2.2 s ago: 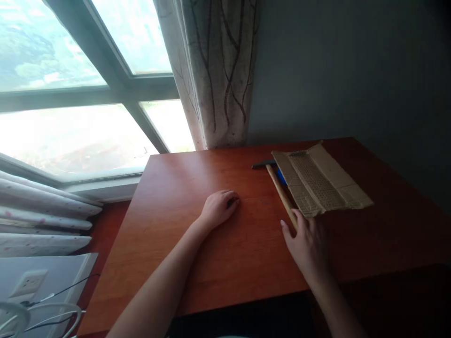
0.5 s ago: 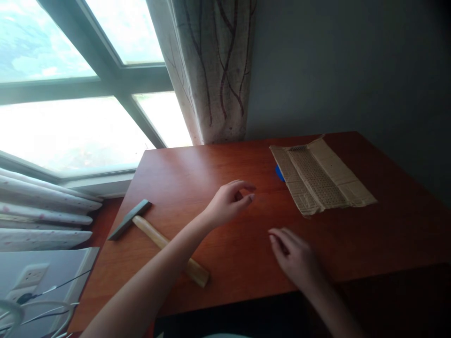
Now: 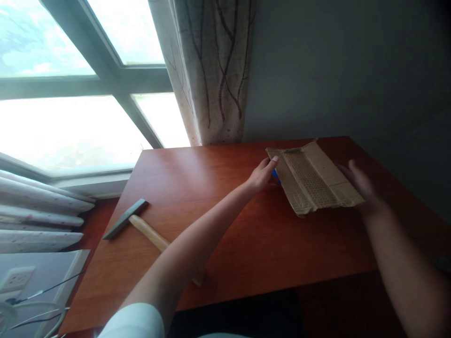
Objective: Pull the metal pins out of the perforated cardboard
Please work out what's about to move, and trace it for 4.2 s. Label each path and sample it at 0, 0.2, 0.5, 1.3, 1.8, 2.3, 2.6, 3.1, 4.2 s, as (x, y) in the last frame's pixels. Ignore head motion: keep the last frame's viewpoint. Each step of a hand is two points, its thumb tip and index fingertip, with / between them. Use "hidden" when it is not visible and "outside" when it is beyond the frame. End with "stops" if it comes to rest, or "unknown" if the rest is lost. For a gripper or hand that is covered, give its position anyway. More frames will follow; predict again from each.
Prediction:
perforated cardboard sheet: (311, 178) (311, 179) (290, 183) (224, 204) (219, 202) (218, 200) (219, 200) (219, 200) (224, 200)
metal pin: hidden hidden hidden hidden hidden (201, 169) (164, 159) hidden hidden
left hand: (280, 157)/(281, 159) (284, 160)/(283, 159) (267, 168)/(267, 163) (194, 194)/(195, 184) (202, 172)/(205, 171) (200, 165)/(202, 168) (157, 159)/(158, 160) (171, 202)/(165, 208) (203, 167)/(203, 167)
right hand: (352, 160)/(326, 169) (336, 157)/(316, 174) (316, 158)/(293, 176) (248, 167)/(238, 174) (212, 187)/(211, 185) (214, 189)/(208, 180) stops

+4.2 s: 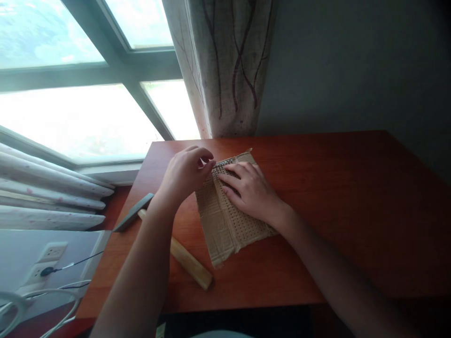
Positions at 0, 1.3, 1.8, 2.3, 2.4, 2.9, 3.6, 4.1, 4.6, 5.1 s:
metal pin: (215, 164) (170, 200) hidden hidden hidden (172, 204) stops
metal pin: hidden hidden hidden hidden (219, 165) (199, 145) hidden hidden hidden (170, 204)
metal pin: hidden hidden hidden hidden hidden hidden hidden hidden (223, 162) (168, 179)
left hand: (211, 163)/(211, 163) (173, 200)/(168, 205) (175, 197)/(171, 203) (210, 172)/(215, 166) (216, 167)/(218, 164) (189, 144)/(190, 143) (177, 203)/(176, 204) (191, 180)/(193, 178) (218, 162)/(220, 162) (164, 176)/(162, 173)

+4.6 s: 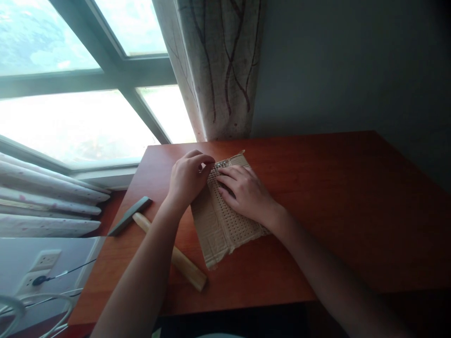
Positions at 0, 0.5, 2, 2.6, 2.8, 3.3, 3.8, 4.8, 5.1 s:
metal pin: (215, 164) (161, 182) (168, 215) hidden hidden hidden hidden hidden hidden
metal pin: hidden hidden (180, 159) hidden hidden hidden hidden (176, 222) (176, 222)
metal pin: hidden hidden hidden hidden hidden hidden (215, 156) (166, 210) hidden
left hand: (212, 165)/(214, 165) (158, 179)/(157, 176) (172, 161)/(169, 159) (172, 213)/(170, 216) (171, 208)/(167, 210) (202, 175)/(203, 173) (209, 151)/(212, 154) (171, 207)/(168, 210) (177, 200)/(177, 202)

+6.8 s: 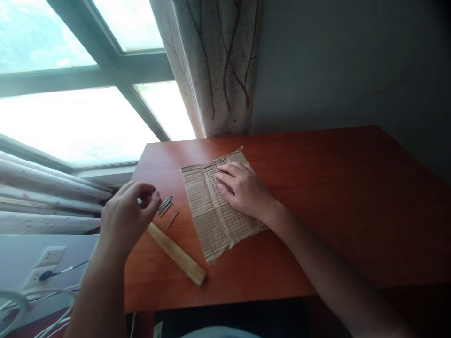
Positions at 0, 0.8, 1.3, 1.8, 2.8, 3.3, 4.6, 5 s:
perforated cardboard sheet: (226, 203) (227, 202) (227, 203) (227, 203) (227, 202) (227, 201) (168, 164) (167, 162)
metal pin: (200, 169) (170, 212) (170, 212) (170, 212) hidden hidden hidden hidden
metal pin: hidden hidden (223, 159) (183, 144) (178, 230) stops
left hand: (158, 194)/(154, 196) (171, 191)/(170, 193) (219, 161)/(221, 160) (174, 139)/(171, 139) (171, 203)/(168, 204) (185, 213)/(187, 211) (199, 221)/(202, 220) (256, 214)/(259, 216)
right hand: (221, 186)/(214, 179) (221, 185)/(214, 178) (220, 185)/(214, 178) (220, 185)/(214, 178) (221, 185)/(214, 178) (220, 184)/(214, 176) (147, 150)/(156, 147) (243, 157)/(239, 166)

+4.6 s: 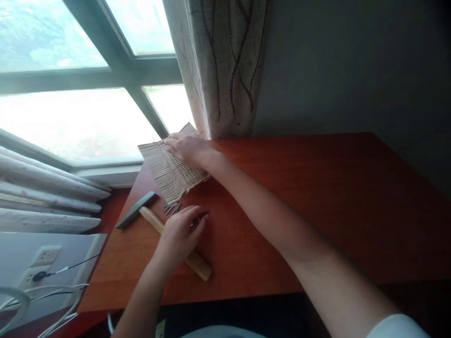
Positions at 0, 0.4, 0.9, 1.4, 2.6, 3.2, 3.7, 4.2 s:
left hand: (206, 217)/(208, 217) (261, 210)/(263, 213) (251, 206)/(252, 210) (252, 208)/(253, 212) (253, 208)/(253, 211) (191, 229)/(191, 222) (181, 215)/(180, 216) (241, 205)/(238, 207)
right hand: (159, 147)/(167, 145) (250, 156)/(245, 165) (236, 173)/(235, 175) (212, 163)/(212, 165) (221, 152)/(221, 161) (248, 174)/(246, 179) (247, 178)/(245, 182) (244, 179)/(242, 184)

